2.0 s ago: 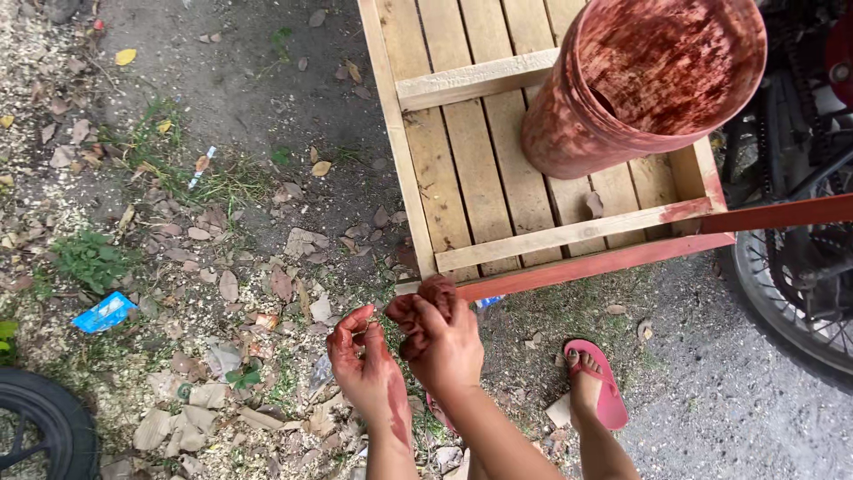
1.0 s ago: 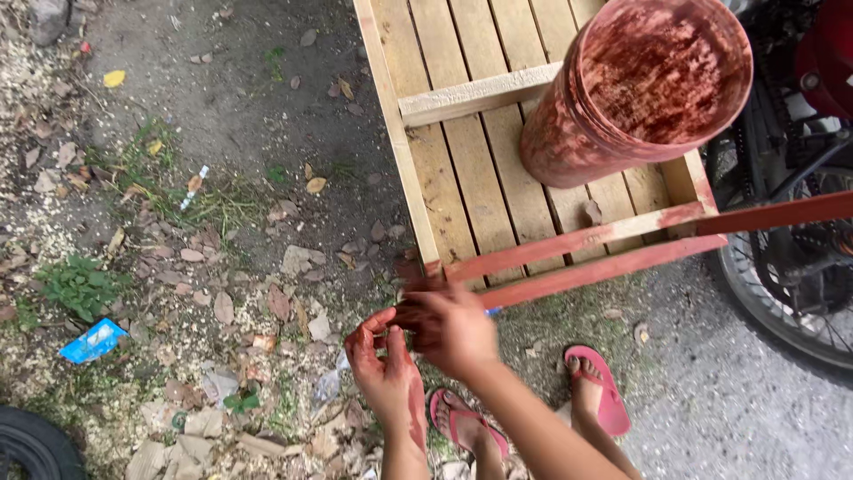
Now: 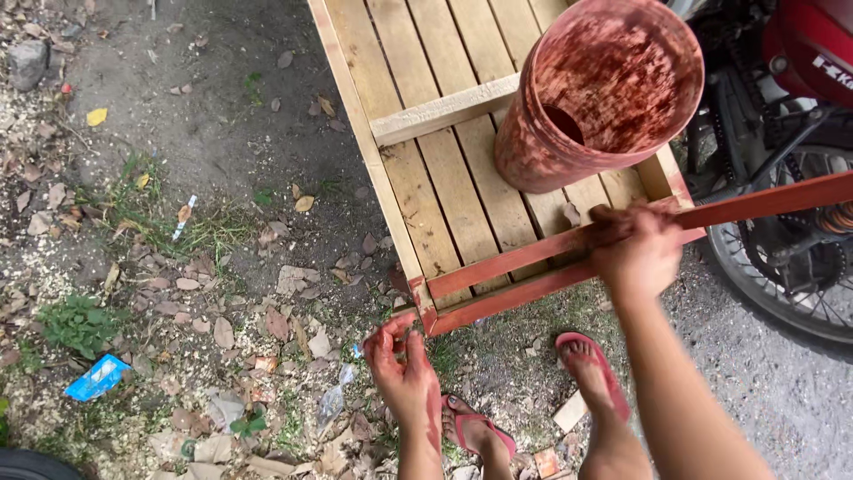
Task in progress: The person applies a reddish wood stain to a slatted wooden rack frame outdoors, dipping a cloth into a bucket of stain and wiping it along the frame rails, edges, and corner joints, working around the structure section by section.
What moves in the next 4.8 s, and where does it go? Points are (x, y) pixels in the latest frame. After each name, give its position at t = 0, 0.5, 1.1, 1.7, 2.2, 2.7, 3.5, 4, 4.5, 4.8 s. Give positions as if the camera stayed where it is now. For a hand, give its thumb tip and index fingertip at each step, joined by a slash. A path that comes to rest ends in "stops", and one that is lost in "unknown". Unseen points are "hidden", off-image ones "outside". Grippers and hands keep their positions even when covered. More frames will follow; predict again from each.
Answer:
red-stained cloth rag: (610, 229) (617, 237) (630, 275) (702, 164) (637, 198) (667, 193) (669, 200) (585, 287) (582, 249) (571, 255)
left hand: (413, 332)/(408, 323) (476, 306)/(470, 293) (575, 274)/(565, 260) (629, 223)/(598, 199) (630, 229)/(600, 183) (645, 224)/(638, 192) (638, 219)/(643, 192) (582, 303)/(560, 284) (634, 262)/(606, 250) (610, 263)/(593, 254)
right hand: (594, 237)/(614, 218) (591, 252)/(599, 228) (645, 296)/(632, 259) (716, 160)/(670, 145) (696, 162)/(678, 142) (698, 226)/(686, 211) (706, 263)/(694, 250) (647, 290)/(638, 284) (656, 294)/(645, 286) (659, 286)/(649, 276)

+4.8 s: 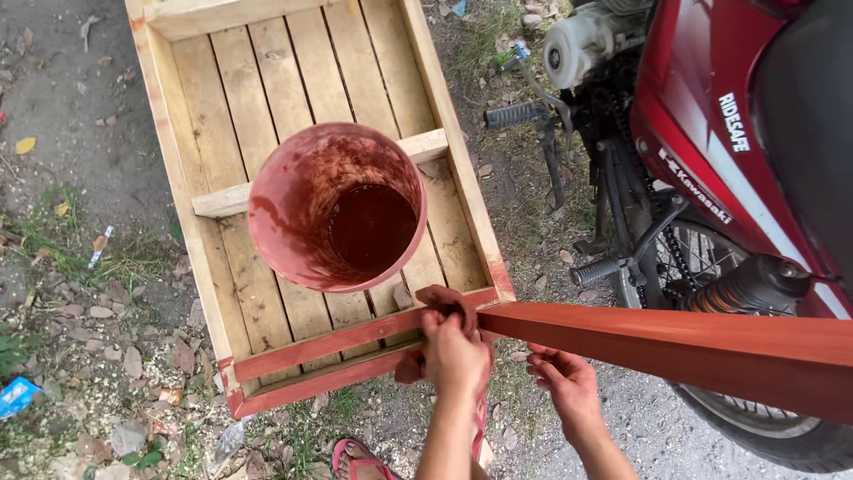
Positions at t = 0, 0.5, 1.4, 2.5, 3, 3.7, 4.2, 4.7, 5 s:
red-stained cloth rag: (443, 324) (447, 379) (451, 327) (458, 363) (471, 378) (493, 403) (488, 414) (494, 342) (515, 318)
long red-stained wooden leg: (686, 347) (686, 347) (686, 347) (686, 347) (686, 347) (478, 333) (334, 387) stops
left hand: (479, 336)/(466, 324) (451, 364)/(446, 353) (484, 340)/(476, 332) (400, 350)/(394, 337) (414, 336)/(409, 324) (419, 377)/(390, 338) (402, 427)/(395, 413) (424, 381)/(427, 369) (457, 371)/(463, 358)
right hand: (536, 359)/(530, 347) (506, 352)/(493, 344) (525, 350)/(519, 338) (488, 334)/(503, 334) (479, 358)/(486, 344) (493, 375)/(520, 313) (493, 404)/(508, 367) (488, 355)/(498, 327) (518, 313)/(519, 281)

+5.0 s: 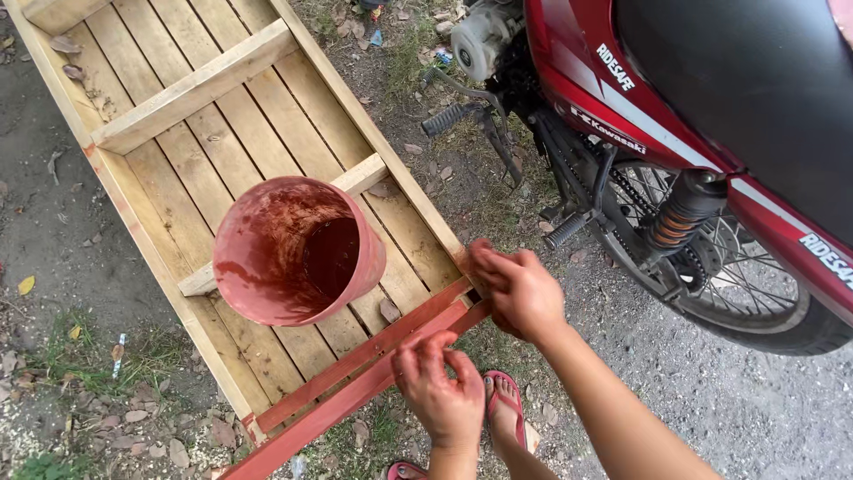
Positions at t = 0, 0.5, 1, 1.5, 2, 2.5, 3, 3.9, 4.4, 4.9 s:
red-stained cloth rag: (493, 291) (539, 324) (495, 298) (551, 346) (483, 319) (469, 302) (460, 292) (484, 314) (509, 321) (438, 370)
long red-stained wooden leg: (344, 403) (340, 399) (331, 404) (311, 414) (338, 405) (344, 403) (353, 396) (364, 388) (334, 402) (305, 408)
left hand: (446, 352)/(447, 338) (450, 310)/(447, 301) (443, 303)/(442, 293) (436, 323)/(429, 310) (446, 336)/(434, 330) (434, 341)/(435, 330) (422, 350)/(406, 320) (428, 352)/(414, 316) (403, 371)/(388, 354) (323, 443)/(313, 438)
right hand: (494, 285)/(486, 256) (512, 297)/(496, 284) (497, 314)/(470, 278) (550, 319)/(536, 290) (488, 336)/(474, 313) (484, 330)/(466, 296) (476, 323)/(450, 294) (489, 342)/(472, 313) (518, 330)/(518, 292) (431, 370)/(446, 326)

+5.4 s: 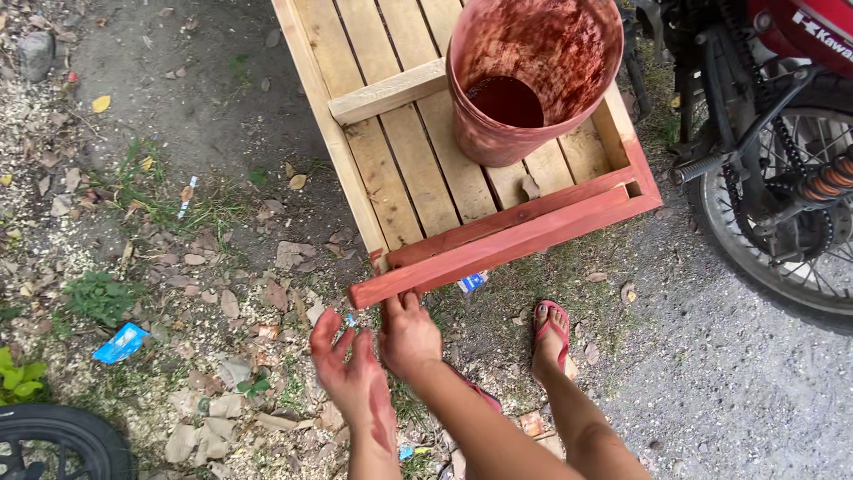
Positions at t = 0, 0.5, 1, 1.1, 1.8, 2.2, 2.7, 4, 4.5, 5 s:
red-stained cloth rag: (391, 315) (429, 400) (558, 413) (584, 420) (670, 257) (615, 271) (389, 200) hidden (355, 110) (387, 103)
long red-stained wooden leg: (486, 248) (495, 234) (670, 155) (721, 127) (832, 93) (786, 161) stops
left hand: (368, 336)/(333, 315) (384, 292)/(361, 258) (632, 204)/(646, 116) (695, 183)/(725, 80) outside (684, 105)/outside (533, 61)/(493, 45) (586, 60)/(560, 3) unknown
right hand: (385, 328)/(388, 294) (397, 369)/(393, 325) (517, 326)/(542, 286) (547, 315)/(576, 271) (690, 214)/(696, 159) (651, 155)/(698, 94) (461, 25)/outside unknown

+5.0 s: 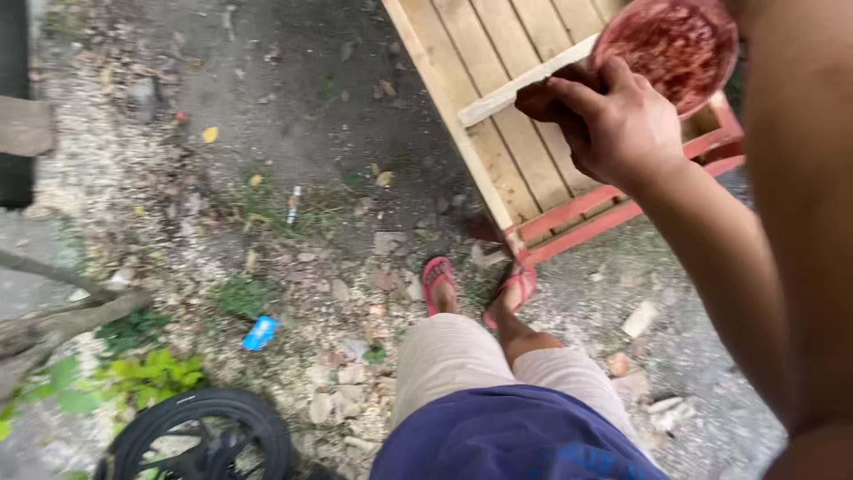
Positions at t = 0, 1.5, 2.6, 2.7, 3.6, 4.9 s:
red-stained cloth rag: (557, 101) (630, 241) (525, 249) (502, 260) (485, 269) (503, 284)
right hand: (555, 111)/(546, 82) (624, 237)/(652, 213) (508, 268)/(532, 255) (486, 278)/(508, 267) (470, 288)/(493, 265) (479, 301)/(513, 283)

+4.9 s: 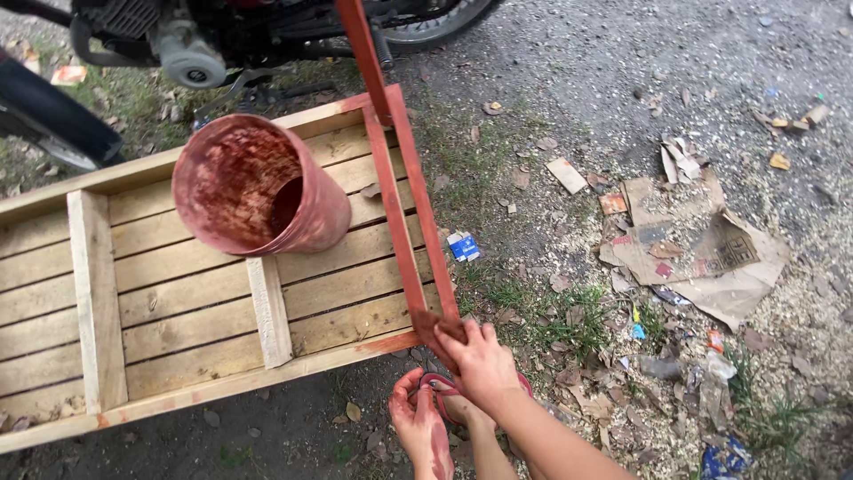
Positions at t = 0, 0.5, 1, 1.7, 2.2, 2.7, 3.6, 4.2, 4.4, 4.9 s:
red-stained cloth rag: (437, 336) (504, 343) (461, 318) (432, 150) (443, 235) (409, 117) (479, 347) (481, 383) (452, 370) (468, 393)
left hand: (422, 374)/(415, 360) (422, 374)/(415, 358) (403, 352)/(396, 336) (403, 272)/(393, 254) (392, 231)/(377, 211) (389, 238)/(375, 219) (384, 328)/(376, 308) (382, 387)/(376, 368) (396, 401)/(395, 385) (410, 413)/(410, 398)
right hand: (451, 369)/(438, 325) (492, 324)/(515, 302) (452, 313)/(459, 286) (415, 154)/(435, 138) (433, 244)/(443, 227) (402, 116)/(415, 103) (477, 347)/(484, 334) (479, 372)/(493, 351) (443, 375)/(470, 344) (450, 407)/(478, 370)

